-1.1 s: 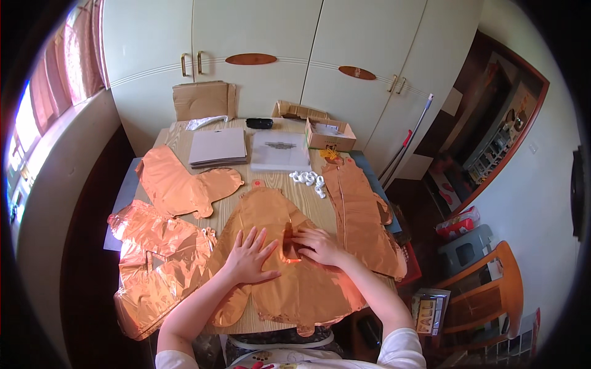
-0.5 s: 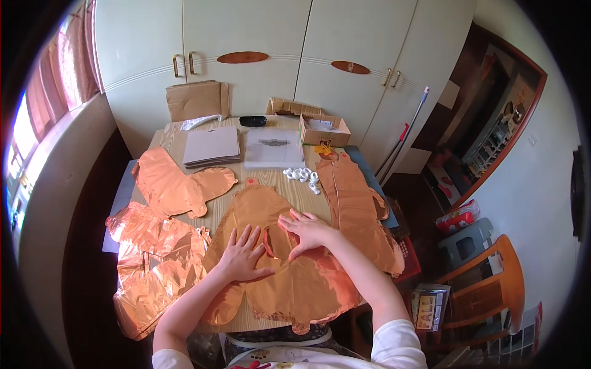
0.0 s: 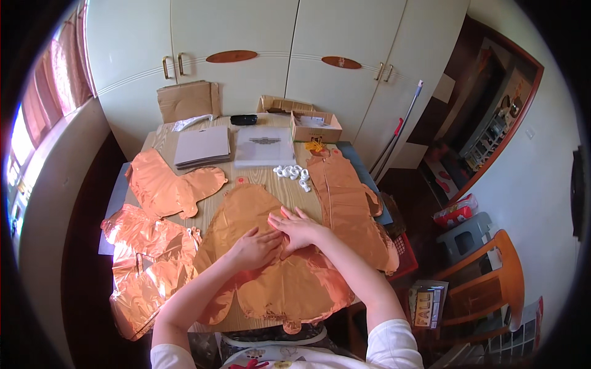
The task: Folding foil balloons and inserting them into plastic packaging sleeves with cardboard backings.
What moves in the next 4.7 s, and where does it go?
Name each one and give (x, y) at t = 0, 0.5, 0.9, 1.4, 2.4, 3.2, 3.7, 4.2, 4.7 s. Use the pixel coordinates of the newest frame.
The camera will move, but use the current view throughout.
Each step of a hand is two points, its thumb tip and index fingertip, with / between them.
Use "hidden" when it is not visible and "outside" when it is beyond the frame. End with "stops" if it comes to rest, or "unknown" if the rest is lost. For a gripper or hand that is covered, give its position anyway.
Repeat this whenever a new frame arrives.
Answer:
left hand: (276, 255)/(281, 237) (276, 255)/(279, 229) (277, 257)/(280, 230) (277, 257)/(282, 233) (274, 271)/(281, 234) (284, 272)/(282, 234) (282, 283)/(281, 234) stops
right hand: (285, 259)/(271, 217) (291, 274)/(276, 232) (328, 309)/(327, 290) (325, 288)/(339, 271) (287, 312)/(286, 307) (278, 321)/(274, 316) (278, 322)/(273, 315) (291, 301)/(287, 283) (295, 308)/(289, 269)

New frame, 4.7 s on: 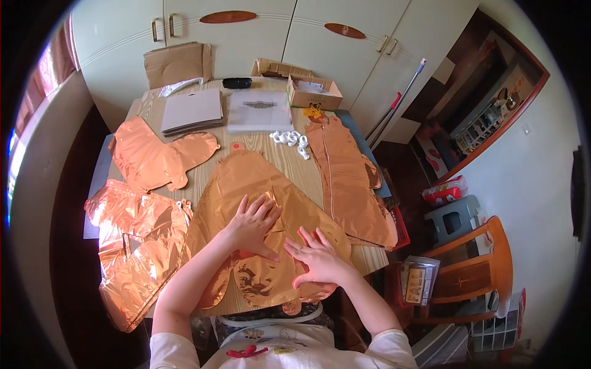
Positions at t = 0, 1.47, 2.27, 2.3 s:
right hand: (294, 286)/(286, 244) (284, 304)/(285, 300) (294, 285)/(291, 270) (294, 284)/(291, 268)

